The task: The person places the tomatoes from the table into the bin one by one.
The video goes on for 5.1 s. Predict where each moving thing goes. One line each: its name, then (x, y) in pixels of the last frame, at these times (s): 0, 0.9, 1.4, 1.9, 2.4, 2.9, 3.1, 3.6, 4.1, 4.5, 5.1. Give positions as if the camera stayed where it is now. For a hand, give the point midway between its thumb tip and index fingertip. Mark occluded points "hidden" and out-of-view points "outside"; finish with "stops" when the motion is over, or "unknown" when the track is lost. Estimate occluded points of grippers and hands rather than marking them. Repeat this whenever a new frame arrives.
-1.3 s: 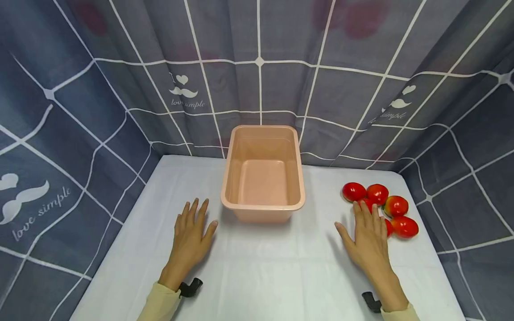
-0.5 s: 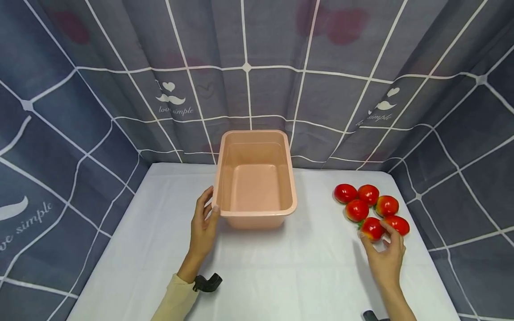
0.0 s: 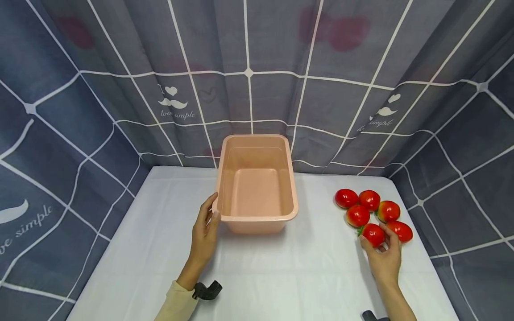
red tomato with yellow-green top: (373, 235) (367, 229) (346, 215) (317, 196) (290, 182) (273, 177) (267, 176) (262, 173) (249, 211) stops
right hand: (375, 233) (368, 227) (348, 213) (319, 195) (290, 181) (269, 176) (263, 177) (258, 173) (275, 171) (311, 179) (355, 206)

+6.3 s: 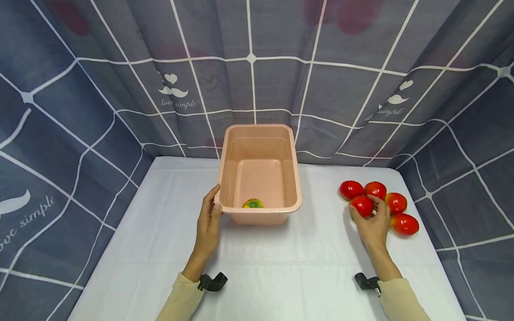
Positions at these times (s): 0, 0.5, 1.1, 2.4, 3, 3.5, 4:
red tomato with yellow-green top: (361, 207) (346, 199) (328, 185) (293, 162) (275, 169) (271, 168) (269, 166)
right hand: (361, 202) (345, 196) (328, 182) (289, 161) (268, 169) (265, 169) (263, 166)

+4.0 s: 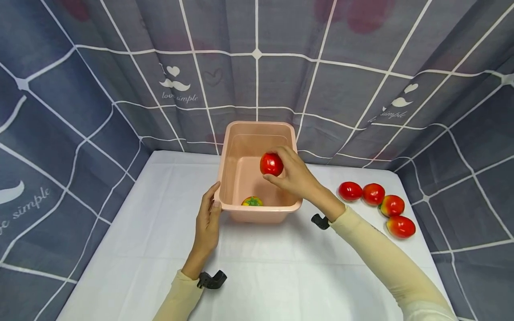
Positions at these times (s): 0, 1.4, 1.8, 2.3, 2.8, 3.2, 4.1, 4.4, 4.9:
red tomato with yellow-green top: (271, 165) (273, 186) stops
red tomato with yellow-green top: (350, 191) (350, 191) (353, 191) (349, 191) (348, 189) (340, 185) (322, 172) (317, 167) (304, 158)
right hand: (265, 164) (345, 174) (351, 185) (347, 189) (348, 188) (340, 183) (325, 171) (321, 165) (304, 157)

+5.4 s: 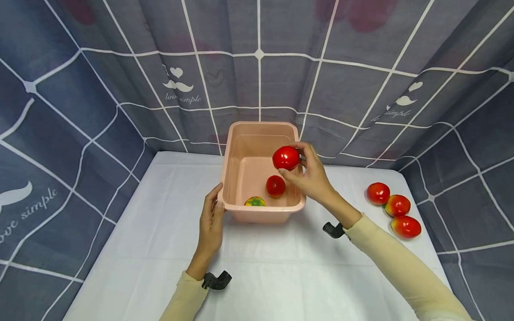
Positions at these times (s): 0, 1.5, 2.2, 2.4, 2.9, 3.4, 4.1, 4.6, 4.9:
red tomato with yellow-green top: (286, 159) (251, 187) stops
red tomato with yellow-green top: (378, 193) (378, 193) (378, 193) (379, 190) (373, 191) (372, 190) (343, 188) (330, 182) (323, 177)
right hand: (283, 158) (299, 157) (370, 177) (377, 182) (375, 187) (373, 187) (343, 185) (330, 180) (323, 173)

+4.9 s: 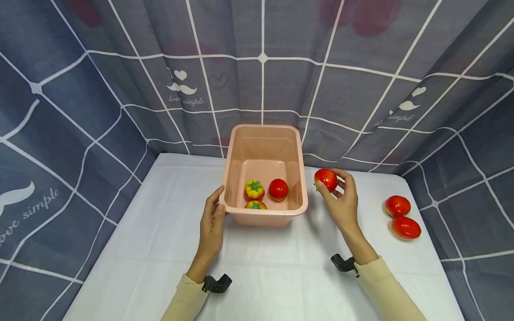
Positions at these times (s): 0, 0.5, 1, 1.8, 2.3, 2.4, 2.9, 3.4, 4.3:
red tomato with yellow-green top: (325, 180) (320, 174) (312, 166) (279, 163) (273, 164) (273, 164) (256, 165) stops
right hand: (326, 176) (323, 170) (314, 163) (276, 161) (269, 163) (270, 162) (291, 162) (357, 187) (411, 226)

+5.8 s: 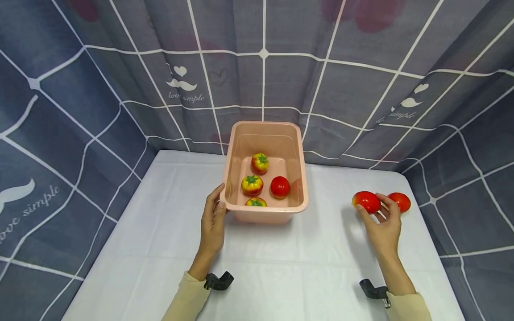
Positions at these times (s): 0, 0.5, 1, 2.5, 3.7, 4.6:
red tomato with yellow-green top: (366, 202) (346, 191) (338, 183) (295, 159) (266, 175) (279, 160)
right hand: (370, 201) (350, 190) (342, 182) (295, 157) (272, 155) (338, 168)

